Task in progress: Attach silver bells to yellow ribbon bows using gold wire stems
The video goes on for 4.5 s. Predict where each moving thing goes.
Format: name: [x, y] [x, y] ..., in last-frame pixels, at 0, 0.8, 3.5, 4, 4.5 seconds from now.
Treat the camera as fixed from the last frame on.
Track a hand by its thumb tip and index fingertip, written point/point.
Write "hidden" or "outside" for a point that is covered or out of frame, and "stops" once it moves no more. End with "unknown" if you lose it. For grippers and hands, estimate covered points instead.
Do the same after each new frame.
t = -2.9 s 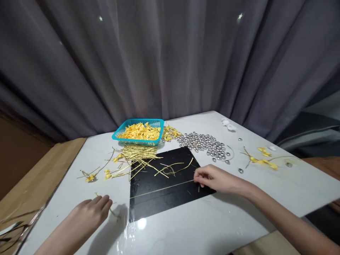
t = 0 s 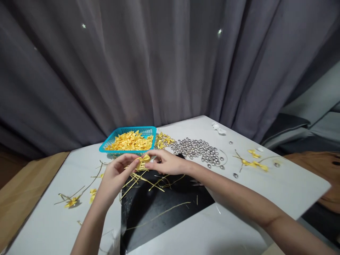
yellow ribbon bow: [144, 159] [148, 162] [109, 183] [115, 188] [130, 193]
needle with yellow thread: [158, 215] [158, 215] [158, 215] [158, 215] [166, 218]
left hand: [143, 158]/[139, 159] [146, 158]/[145, 161] [101, 184]/[102, 179] [112, 190]/[110, 189] [129, 192]/[125, 189]
right hand: [143, 166]/[141, 164] [150, 155]/[153, 156] outside outside outside

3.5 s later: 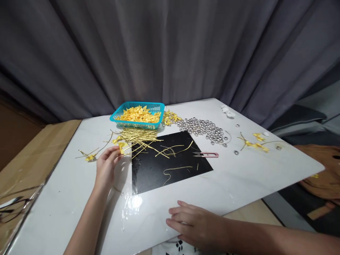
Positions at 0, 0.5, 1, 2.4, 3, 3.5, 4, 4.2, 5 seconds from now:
yellow ribbon bow: [122, 147] [129, 149] [142, 153] [159, 154] stops
needle with yellow thread: [169, 174] [169, 174] [171, 174] [170, 164] [167, 167] [170, 165] [168, 169] stops
left hand: [116, 145]/[116, 142] [127, 149]/[124, 150] [141, 152]/[137, 151] [156, 155]/[150, 152] [151, 153]/[152, 151] [156, 156]/[153, 152] [157, 155]/[154, 152] [158, 157]/[154, 153] [156, 155]/[153, 155]
right hand: [181, 236]/[166, 227] [184, 239]/[171, 234] [183, 234]/[182, 242] [169, 150]/[170, 151] [159, 163]/[158, 165] [167, 150]/[166, 151] [167, 152]/[160, 152] [168, 152]/[162, 150] [166, 155]/[161, 155]

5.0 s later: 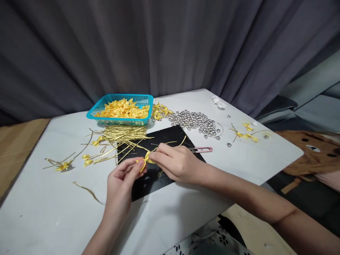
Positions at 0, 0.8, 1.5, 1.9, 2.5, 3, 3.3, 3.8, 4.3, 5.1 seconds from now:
yellow ribbon bow: [146, 160] [145, 160] [144, 158] [143, 161] [140, 170] [135, 168] [133, 167] [132, 163] [142, 165] [142, 165]
needle with yellow thread: [160, 174] [160, 175] [160, 177] [152, 187] [148, 191] [148, 197] [147, 201] [147, 195] hidden hidden
left hand: [144, 160]/[142, 159] [144, 160]/[141, 160] [144, 161]/[139, 160] [140, 171]/[141, 164] [139, 192]/[147, 181] [135, 182]/[137, 175] [134, 180]/[136, 172] [132, 171]/[137, 168] [135, 177]/[144, 174] [134, 178]/[145, 174]
right hand: [157, 159]/[151, 159] [155, 159]/[151, 159] [152, 162]/[151, 161] [153, 164]/[145, 163] [150, 171]/[139, 173] [146, 170]/[136, 169] [145, 167]/[133, 166] [137, 166]/[136, 170] [146, 169]/[139, 178] [144, 174]/[145, 183]

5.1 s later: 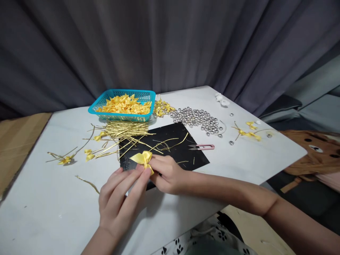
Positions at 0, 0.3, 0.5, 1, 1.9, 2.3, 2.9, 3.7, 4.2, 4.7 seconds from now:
yellow ribbon bow: [145, 160] [143, 159] [141, 151] [146, 152] [145, 153] [139, 149] [163, 164] [166, 179] stops
needle with yellow thread: hidden hidden [148, 188] [149, 185] [157, 172] [148, 175] [169, 125] [160, 152] [175, 151] [174, 151]
left hand: [137, 173]/[148, 168] [137, 170]/[142, 163] [136, 158]/[135, 156] [144, 155]/[141, 154] [144, 155]/[143, 154] [135, 156]/[138, 152] [157, 166]/[161, 167] [147, 157]/[152, 151] [156, 159]/[149, 158] [152, 157]/[147, 157]
right hand: [147, 169]/[148, 178] [145, 170]/[144, 177] [148, 164]/[145, 170] [152, 161]/[151, 166] [140, 146]/[143, 147] [133, 138]/[136, 137] [175, 78]/[175, 74] [155, 148]/[156, 152] [201, 129]/[194, 126] [209, 131]/[205, 132]

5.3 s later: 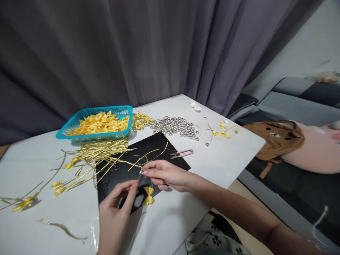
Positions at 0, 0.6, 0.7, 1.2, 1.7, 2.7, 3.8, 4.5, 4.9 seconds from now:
yellow ribbon bow: [149, 196] [149, 196] [149, 196] [149, 196] [149, 196] [139, 184] [144, 186] [133, 179] [135, 180]
needle with yellow thread: [140, 177] [140, 178] [140, 179] [137, 178] [137, 175] [162, 149] [176, 146] [166, 160] [165, 165]
small silver bell: [141, 172] [140, 176] [140, 177] [136, 178] [136, 180] hidden [146, 191] [139, 178] [137, 184]
left hand: [138, 184]/[137, 185] [139, 185]/[137, 185] [138, 185]/[137, 185] [135, 182]/[134, 181] [132, 181]/[132, 176] [147, 185]/[146, 186] [142, 185]/[143, 185] [130, 179]/[129, 179] [134, 183]/[132, 180]
right hand: [142, 174]/[142, 174] [139, 177]/[140, 177] [140, 178]/[140, 179] [134, 174]/[128, 172] [130, 166]/[132, 171] [186, 82]/[171, 66] [212, 80]/[203, 81] [200, 104]/[192, 110] [193, 126]/[181, 129]

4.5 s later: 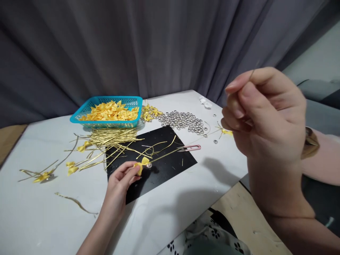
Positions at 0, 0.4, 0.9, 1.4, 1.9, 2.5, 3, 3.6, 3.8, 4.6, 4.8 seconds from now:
yellow ribbon bow: [142, 166] [144, 167] [140, 179] [146, 173] [155, 173] [144, 166] [143, 165] [147, 168] stops
needle with yellow thread: [189, 145] [182, 151] [187, 153] [190, 151] [187, 150] [177, 158] [159, 166] [152, 172] stops
small silver bell: [149, 166] [147, 171] [145, 180] [150, 173] [158, 173] hidden hidden hidden hidden hidden hidden
left hand: [141, 165]/[139, 165] [145, 169]/[142, 167] [139, 168]/[139, 177] [150, 171]/[144, 166] [154, 176]/[153, 172] [143, 164]/[141, 163] [142, 163]/[137, 159] [147, 166]/[143, 165] stops
right hand: [236, 87]/[225, 93] [217, 115]/[204, 116] [233, 99]/[218, 102] [239, 97]/[229, 100] [217, 100]/[207, 100] [204, 133]/[193, 137] [168, 155]/[161, 159] [152, 161]/[148, 163] [154, 164]/[149, 165] stops

